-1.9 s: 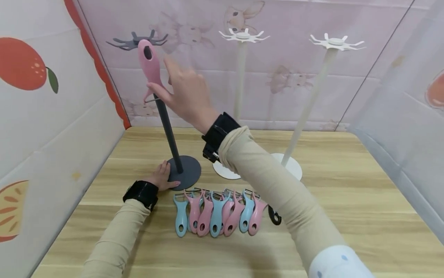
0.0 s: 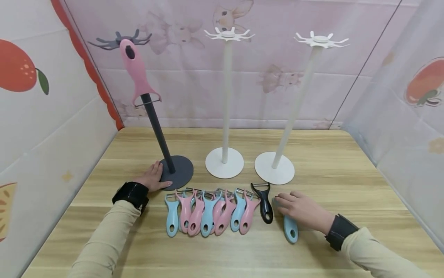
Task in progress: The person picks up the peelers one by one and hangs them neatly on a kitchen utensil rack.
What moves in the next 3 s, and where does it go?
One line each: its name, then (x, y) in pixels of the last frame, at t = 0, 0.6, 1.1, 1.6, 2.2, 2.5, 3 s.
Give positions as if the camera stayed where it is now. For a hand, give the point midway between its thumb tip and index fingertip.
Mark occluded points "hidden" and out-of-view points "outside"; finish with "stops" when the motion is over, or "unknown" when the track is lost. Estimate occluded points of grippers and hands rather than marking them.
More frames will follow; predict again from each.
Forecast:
light blue peeler: (290, 225) (278, 216) (252, 192) (226, 160) (184, 108) (162, 71) (148, 70)
right hand: (280, 208) (275, 200) (252, 188) (225, 163) (183, 111) (161, 78) (148, 73)

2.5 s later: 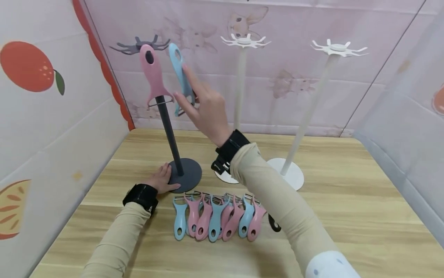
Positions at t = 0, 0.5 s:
light blue peeler: (182, 76) (167, 75)
right hand: (178, 82) (165, 77)

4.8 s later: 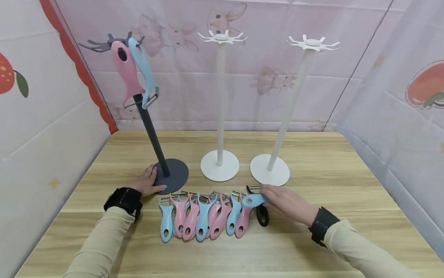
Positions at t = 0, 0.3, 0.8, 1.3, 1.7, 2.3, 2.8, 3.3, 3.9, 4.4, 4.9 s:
light blue peeler: (257, 200) (244, 183) (226, 158) (196, 115) (172, 69) (153, 69) stops
right hand: (258, 198) (246, 184) (226, 160) (197, 116) (173, 70) (151, 65) (161, 84) (184, 115) (220, 159) (244, 186) (253, 198)

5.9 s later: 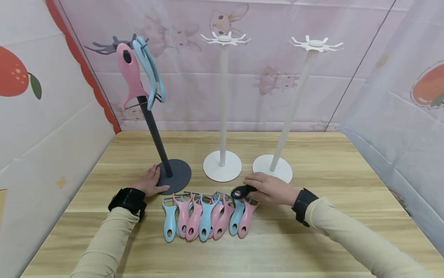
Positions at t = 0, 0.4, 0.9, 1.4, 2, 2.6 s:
black peeler: (246, 191) (213, 148) (191, 107) (166, 64) (149, 51) (145, 63)
right hand: (244, 188) (212, 154) (194, 109) (172, 69) (156, 55) (158, 64)

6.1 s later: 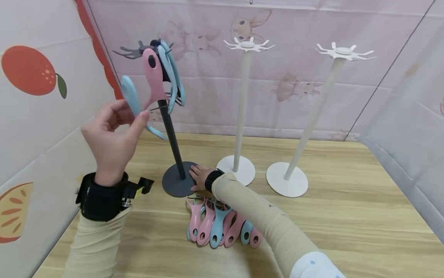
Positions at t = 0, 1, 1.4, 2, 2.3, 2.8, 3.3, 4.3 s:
light blue peeler: (137, 107) (138, 83) stops
pink peeler: (255, 239) (255, 239) (255, 239) (255, 239) (255, 239) (255, 239) (255, 239) (258, 219)
left hand: (138, 106) (138, 80) (136, 106) (173, 155) (186, 162) (207, 166) (214, 168) (220, 176)

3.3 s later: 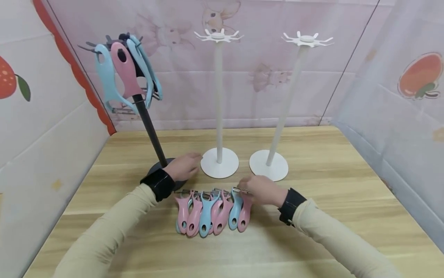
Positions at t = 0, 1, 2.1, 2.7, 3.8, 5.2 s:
pink peeler: (245, 212) (240, 204) (215, 62) stops
light blue peeler: (235, 210) (235, 210) (235, 210) (235, 210) (235, 211) (242, 104)
left hand: (197, 162) (203, 169) (203, 169) (204, 169) (204, 169) (207, 172)
right hand: (237, 192) (245, 199) (215, 71) (221, 81) (236, 201) (247, 115)

